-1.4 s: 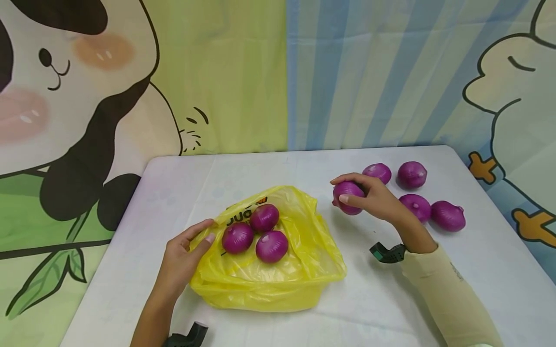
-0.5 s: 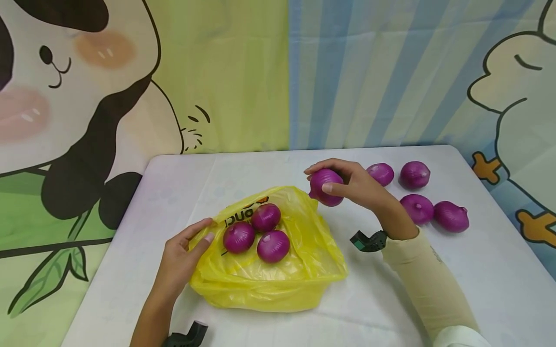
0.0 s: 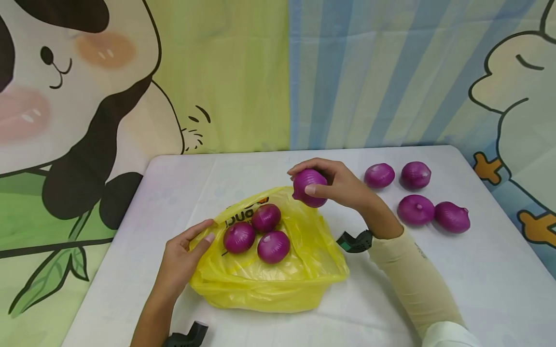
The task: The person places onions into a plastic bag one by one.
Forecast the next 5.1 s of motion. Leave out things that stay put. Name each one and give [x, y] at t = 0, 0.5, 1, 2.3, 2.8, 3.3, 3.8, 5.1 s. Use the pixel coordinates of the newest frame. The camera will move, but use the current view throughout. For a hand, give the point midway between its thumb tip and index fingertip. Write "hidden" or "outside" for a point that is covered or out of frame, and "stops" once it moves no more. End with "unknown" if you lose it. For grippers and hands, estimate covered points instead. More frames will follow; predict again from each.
red onion: [310, 188] [282, 198] [272, 209] [294, 231] stops
right hand: [295, 181] [266, 194] [256, 209] [269, 210] [274, 209] [288, 201] [306, 198] [368, 206]

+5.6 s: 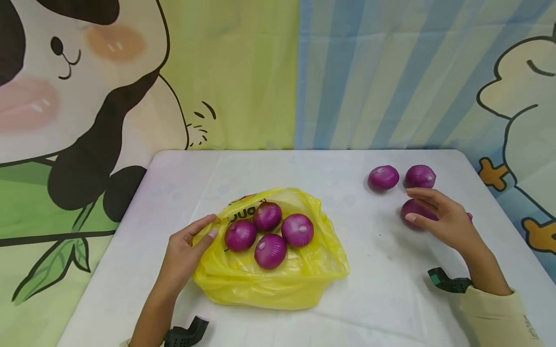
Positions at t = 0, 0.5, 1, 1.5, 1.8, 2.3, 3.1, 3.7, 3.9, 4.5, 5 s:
red onion: [418, 213] [420, 211] [411, 211] [411, 205] [406, 203] [387, 200] [353, 195] [324, 195] [310, 197] [276, 223] [269, 227]
right hand: [408, 204] [413, 206] [403, 210] [402, 203] [398, 201] [380, 196] [346, 194] [317, 194] [302, 198] [268, 225] [257, 231]

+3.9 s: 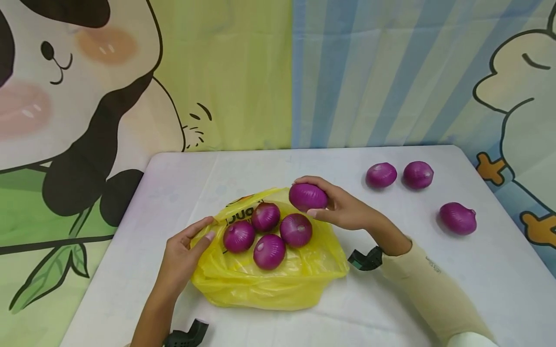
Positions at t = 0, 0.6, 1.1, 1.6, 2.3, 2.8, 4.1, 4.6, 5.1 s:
red onion: [308, 198] [274, 224] [267, 228] [257, 234] stops
right hand: [300, 199] [266, 226] [255, 232] [262, 233] [282, 217] [301, 205] [358, 167] [379, 158] [380, 160]

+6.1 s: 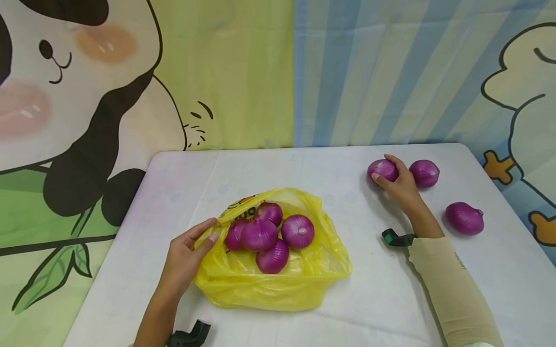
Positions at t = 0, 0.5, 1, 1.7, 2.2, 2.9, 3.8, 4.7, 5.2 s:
red onion: [382, 173] [370, 168] [349, 169] [313, 190] [287, 205] [282, 211] [255, 247] stops
right hand: [379, 163] [365, 161] [344, 164] [309, 186] [281, 205] [285, 204] [316, 189] [402, 180] [473, 189]

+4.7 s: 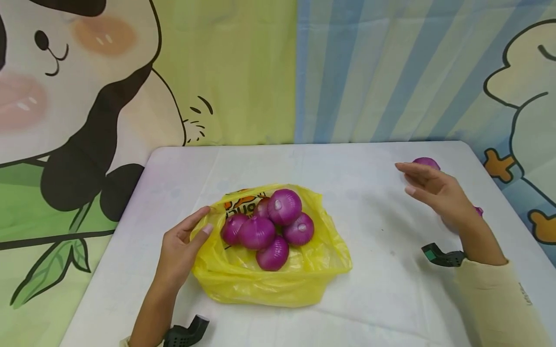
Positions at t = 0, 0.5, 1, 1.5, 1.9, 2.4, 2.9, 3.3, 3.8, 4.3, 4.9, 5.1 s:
red onion: [478, 212] [478, 212] [463, 215] [463, 214] [461, 206] [448, 193] [419, 184] [393, 181] [353, 180] [297, 192] [251, 216] [244, 216]
left hand: [206, 216] [203, 216] [195, 214] [198, 215] [199, 215] [199, 216] [200, 216] stops
right hand: [404, 177] [474, 187] [461, 199] [453, 201] [452, 193] [443, 181] [414, 173] [386, 172] [346, 176] [285, 192] [237, 219] [230, 218]

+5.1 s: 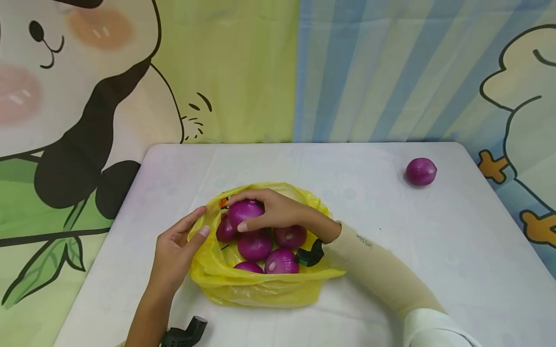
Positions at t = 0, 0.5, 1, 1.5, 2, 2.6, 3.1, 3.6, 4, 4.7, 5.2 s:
right hand: [230, 217] [233, 215] [239, 212] [249, 206] [280, 187] [343, 168] [396, 155] [416, 148] [435, 147] [433, 154] [418, 159]

